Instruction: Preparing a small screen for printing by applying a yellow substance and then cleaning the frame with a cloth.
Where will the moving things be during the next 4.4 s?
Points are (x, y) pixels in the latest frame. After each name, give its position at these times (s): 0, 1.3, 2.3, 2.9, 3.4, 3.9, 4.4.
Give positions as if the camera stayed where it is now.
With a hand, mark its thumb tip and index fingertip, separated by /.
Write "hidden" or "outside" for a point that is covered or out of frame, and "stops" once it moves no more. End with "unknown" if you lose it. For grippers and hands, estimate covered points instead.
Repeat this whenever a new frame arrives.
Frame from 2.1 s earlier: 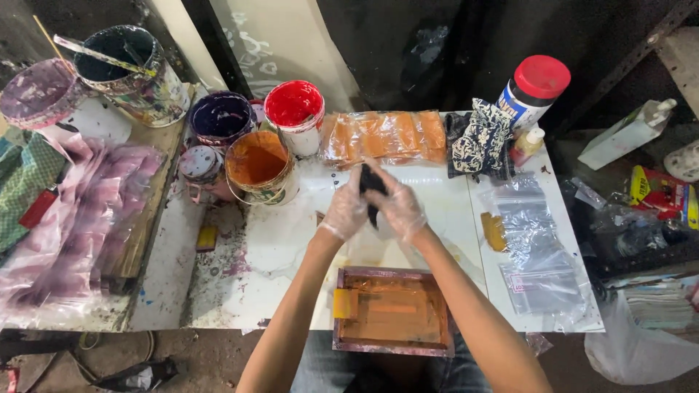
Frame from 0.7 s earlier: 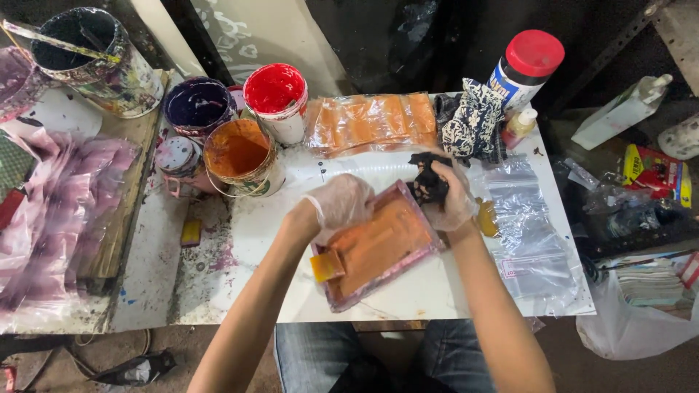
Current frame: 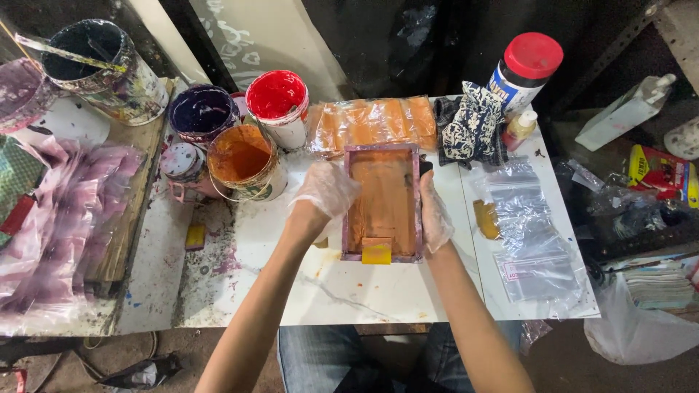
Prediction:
black cleaning cloth: (424, 167) hidden (357, 266) (374, 255) (396, 241) (419, 171) (412, 195)
small orange-inked printing screen: (382, 203) (394, 202) (369, 186) (386, 214) (353, 174) (371, 209) (368, 203)
yellow squeegee with orange ink: (377, 251) (384, 255) (365, 237) (373, 267) (352, 232) (361, 261) (363, 255)
left hand: (348, 191)/(340, 196) (352, 178)/(347, 154) (329, 167)/(324, 147) (350, 189)/(348, 170) (309, 162)/(302, 145) (341, 180)/(337, 170) (332, 182)/(327, 173)
right hand: (428, 169)/(415, 174) (399, 178)/(384, 177) (413, 202)/(400, 196) (388, 207)/(374, 196) (411, 199)/(389, 195) (431, 137)/(393, 157) (411, 176)/(405, 193)

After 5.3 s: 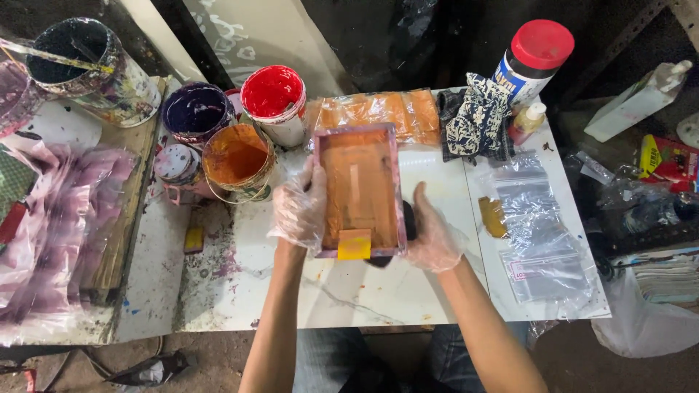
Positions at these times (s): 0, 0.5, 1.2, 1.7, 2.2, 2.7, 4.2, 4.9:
black cleaning cloth: (402, 231) (315, 260) (324, 251) (425, 251) (326, 251) (442, 263) (423, 202) (439, 238)
small orange-inked printing screen: (358, 191) (354, 176) (344, 168) (343, 165) (338, 172) (333, 183) (335, 183) (337, 204)
yellow squeegee with orange ink: (354, 245) (354, 229) (347, 221) (345, 217) (341, 224) (336, 234) (337, 235) (338, 253)
left hand: (319, 171)/(316, 161) (313, 154)/(304, 142) (297, 152)/(290, 139) (294, 145)/(290, 133) (293, 153)/(286, 143) (287, 162)/(279, 151) (285, 161)/(279, 152) (287, 182)/(286, 171)
right hand: (421, 179)/(371, 192) (310, 290)/(303, 256) (327, 284)/(318, 252) (398, 275)/(409, 243) (311, 285)/(313, 258) (416, 293)/(426, 262) (388, 225)/(401, 199) (402, 266)/(420, 231)

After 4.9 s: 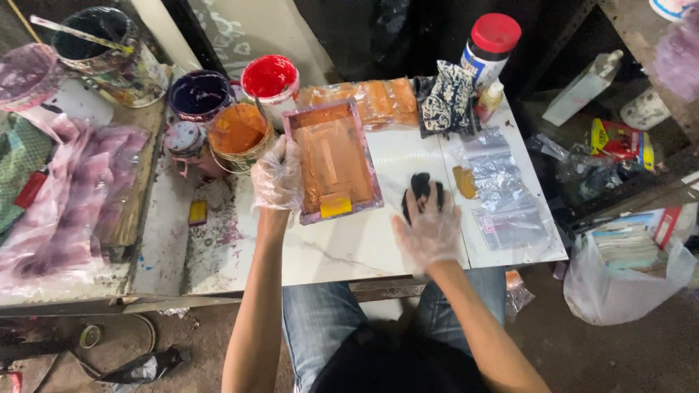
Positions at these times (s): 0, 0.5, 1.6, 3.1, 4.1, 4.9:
black cleaning cloth: (422, 193) hidden (407, 149) (398, 149) (411, 135) (386, 137)
small orange-inked printing screen: (333, 162) (331, 167) (387, 236) (383, 241) stops
yellow squeegee with orange ink: (335, 205) (332, 208) (345, 228) hidden (354, 204) (354, 204)
left hand: (290, 141)/(288, 134) (294, 151)/(290, 144) (394, 209)/(387, 205) (387, 143)/(383, 136) (422, 155)/(428, 131) (395, 157)/(395, 130)
right hand: (391, 218)/(406, 190) (349, 156)/(348, 147) (397, 143)/(403, 132) (459, 106)/(444, 139) (469, 109)/(452, 134) (478, 104)/(437, 95)

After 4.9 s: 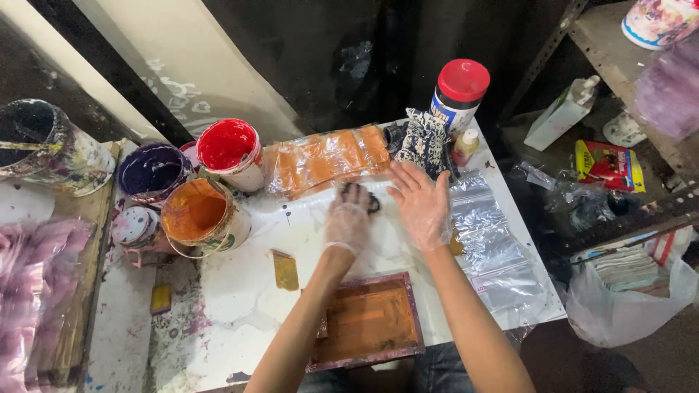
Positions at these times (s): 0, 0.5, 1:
black cleaning cloth: (358, 199) (395, 200) (361, 204)
left hand: (370, 220)/(367, 190) (387, 205)/(387, 202) (358, 191)/(360, 196)
right hand: (449, 169)/(404, 160) (447, 171)/(420, 194) (353, 195)/(348, 181)

